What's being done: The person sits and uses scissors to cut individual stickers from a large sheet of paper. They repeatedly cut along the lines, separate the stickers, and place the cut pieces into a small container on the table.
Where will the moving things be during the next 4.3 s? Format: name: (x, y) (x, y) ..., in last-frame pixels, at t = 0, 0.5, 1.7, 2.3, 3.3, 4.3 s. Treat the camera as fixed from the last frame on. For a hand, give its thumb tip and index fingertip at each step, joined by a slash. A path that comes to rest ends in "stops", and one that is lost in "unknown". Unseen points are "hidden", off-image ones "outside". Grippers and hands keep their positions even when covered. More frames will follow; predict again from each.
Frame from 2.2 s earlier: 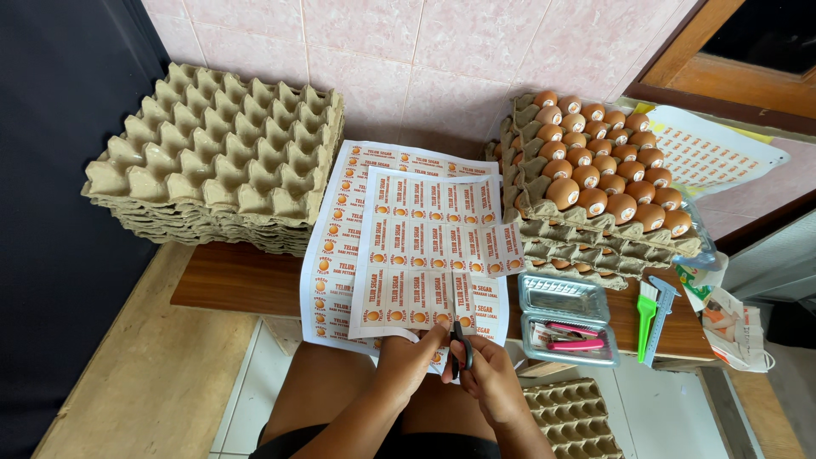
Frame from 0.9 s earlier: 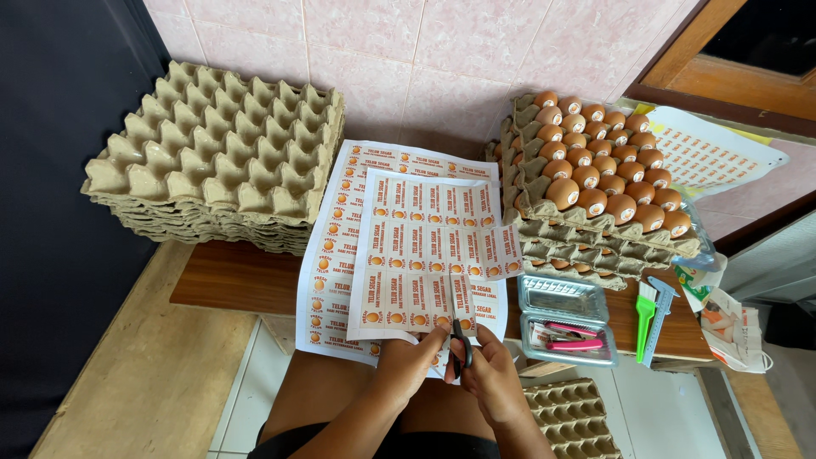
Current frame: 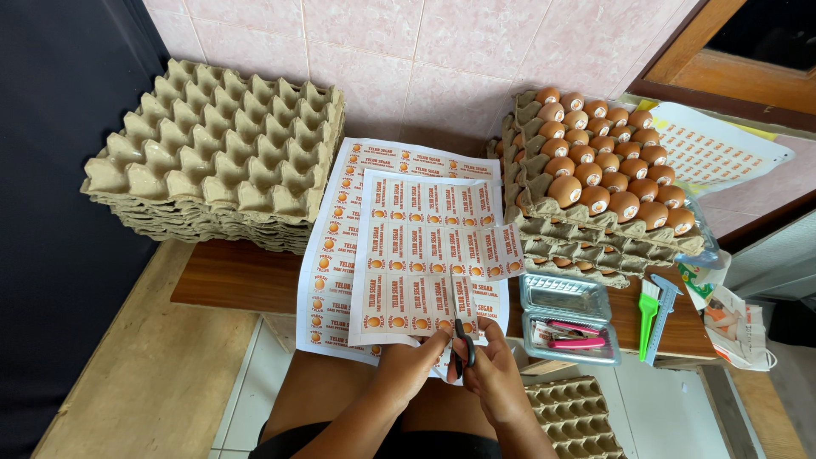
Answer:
left hand: (447, 328)/(445, 330) (452, 328)/(447, 337) (451, 338)/(455, 345) (454, 340)/(458, 354) (427, 314)/(427, 299) (425, 323)/(425, 304)

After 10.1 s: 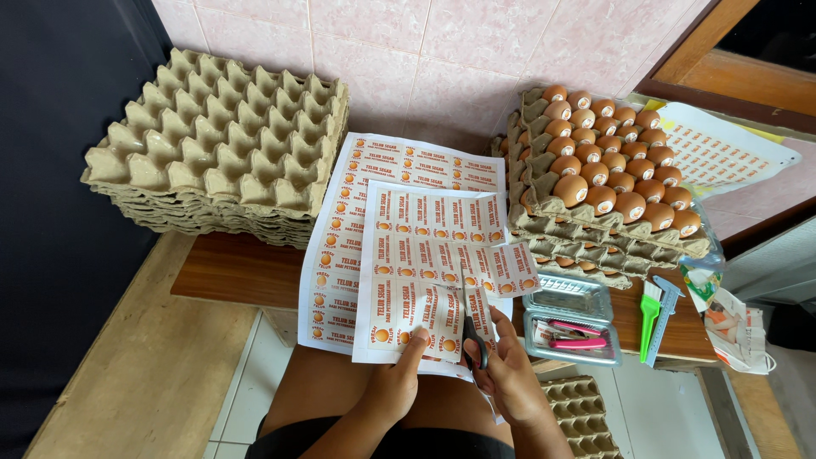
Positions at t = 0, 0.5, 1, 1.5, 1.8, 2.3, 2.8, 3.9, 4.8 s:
black and pink scissors: (469, 328) (468, 332) (469, 329) (468, 330) (467, 324) (464, 309) (457, 271) (441, 253) (439, 247)
partly cut sticker sheet: (432, 270) (431, 271) (433, 273) (433, 273) (432, 272) (428, 260) (424, 230) (409, 213) (411, 209)
single egg label sticker: hidden hidden hidden hidden hidden hidden (468, 257) (441, 245) hidden
left hand: (423, 329)/(414, 301) (420, 331)/(413, 303) (421, 333)/(414, 306) (421, 332)/(414, 307) (419, 330)/(414, 303) (417, 316)/(408, 287) (419, 280)/(404, 257) (409, 283)/(422, 281) (454, 304)/(452, 277)
right hand: (480, 340)/(479, 307) (477, 344)/(477, 311) (475, 342)/(476, 308) (478, 345)/(478, 311) (476, 336)/(476, 304) (477, 330)/(477, 292) (457, 284)/(465, 253) (450, 270)/(464, 260) (460, 258)/(465, 263)

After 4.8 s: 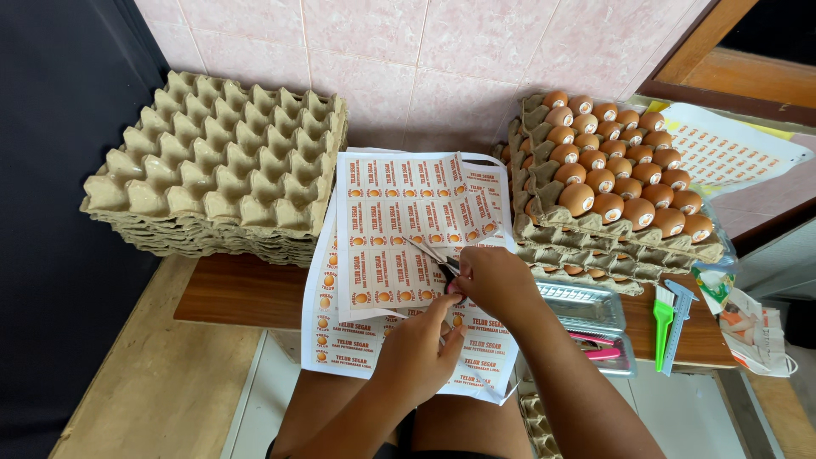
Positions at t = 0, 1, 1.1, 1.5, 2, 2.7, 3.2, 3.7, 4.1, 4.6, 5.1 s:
black and pink scissors: (444, 265) (460, 270) stops
single egg label sticker: hidden (470, 262) (474, 263) (502, 278) (554, 294) (578, 336) (580, 346) (575, 347) (580, 347) stops
pink stapler: (597, 347) (597, 347) (597, 347) (597, 347) (597, 347) (597, 347) (597, 347) (597, 347) (592, 344) (616, 338) (613, 348)
left hand: (461, 328)/(458, 299) (444, 257)/(446, 257) (448, 259)/(449, 260) (477, 266)/(474, 260) (529, 276)/(542, 266) (561, 334)/(565, 330) (553, 344)/(556, 338) (546, 353)/(553, 339) (552, 349)/(558, 338) (553, 348)/(556, 345) (563, 350)/(561, 348)
right hand: (465, 276)/(471, 282) (502, 276)/(493, 277) (511, 274)/(503, 277) (539, 289)/(526, 295) (613, 339)/(610, 322) (611, 359)/(608, 331) (614, 359)/(607, 329) (617, 357)/(605, 324) (612, 352)/(610, 345) (629, 347)/(626, 336) (630, 359)/(630, 354)

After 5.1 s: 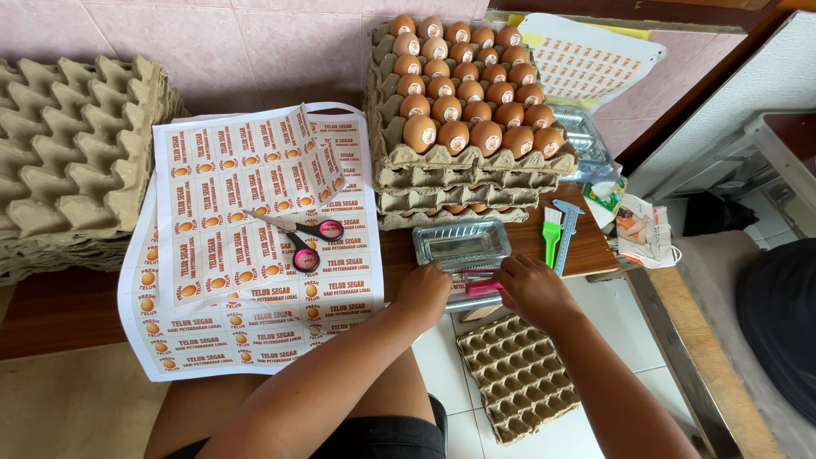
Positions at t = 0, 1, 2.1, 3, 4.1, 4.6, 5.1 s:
black and pink scissors: (294, 232) (294, 232) (282, 256) (352, 297) (271, 374) (267, 360) (270, 359)
partly cut sticker sheet: (242, 207) (242, 207) (250, 208) (245, 213) (262, 223) (265, 227) (269, 228)
single egg label sticker: (458, 286) (435, 293) stops
pink stapler: (483, 282) (451, 287) stops
left hand: (440, 294)/(440, 292) (239, 348)/(249, 328) (147, 299)/(159, 296) (202, 299)/(191, 272) (230, 307)/(234, 297) (242, 313)/(248, 309) (245, 317)/(250, 308)
right hand: (503, 288)/(502, 283) (460, 266)/(455, 251) (284, 286)/(296, 241) (356, 334)/(345, 309) (254, 408)/(253, 386) (251, 392)/(249, 373) (253, 390)/(250, 376)

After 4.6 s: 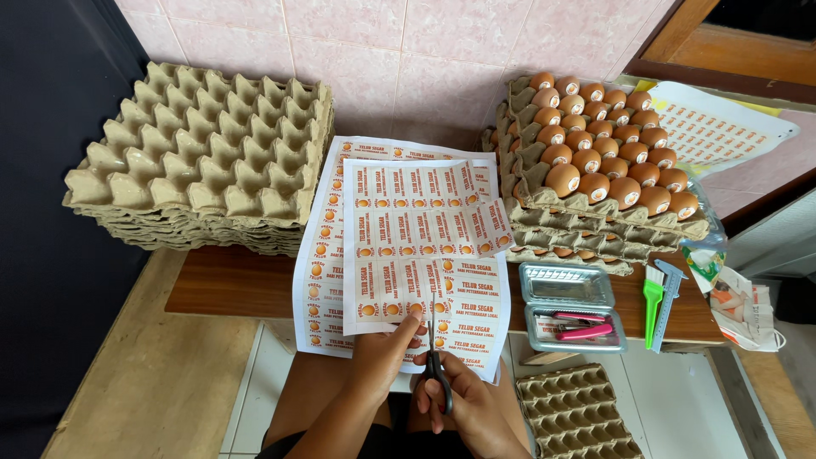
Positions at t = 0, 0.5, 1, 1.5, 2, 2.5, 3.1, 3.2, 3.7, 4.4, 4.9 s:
black and pink scissors: (432, 357) (434, 357) (437, 356) (438, 357) (438, 357) (441, 356) (442, 356) (442, 356) (445, 351) stops
left hand: (418, 311)/(416, 308) (422, 315)/(418, 307) (424, 317)/(421, 310) (426, 317)/(419, 305) (425, 317)/(417, 303) (428, 319)/(422, 309) (431, 321)/(426, 318) (430, 321)/(427, 318) (433, 321)/(421, 292) (434, 321)/(426, 310) (433, 323)/(426, 294)
right hand: (427, 381)/(414, 365) (429, 381)/(415, 368) (434, 380)/(418, 365) (435, 381)/(418, 364) (434, 381)/(418, 365) (437, 380)/(422, 368) (437, 379)/(424, 368) (435, 379)/(423, 367) (443, 371)/(427, 364) (444, 369)/(429, 363) (447, 366)/(443, 355)

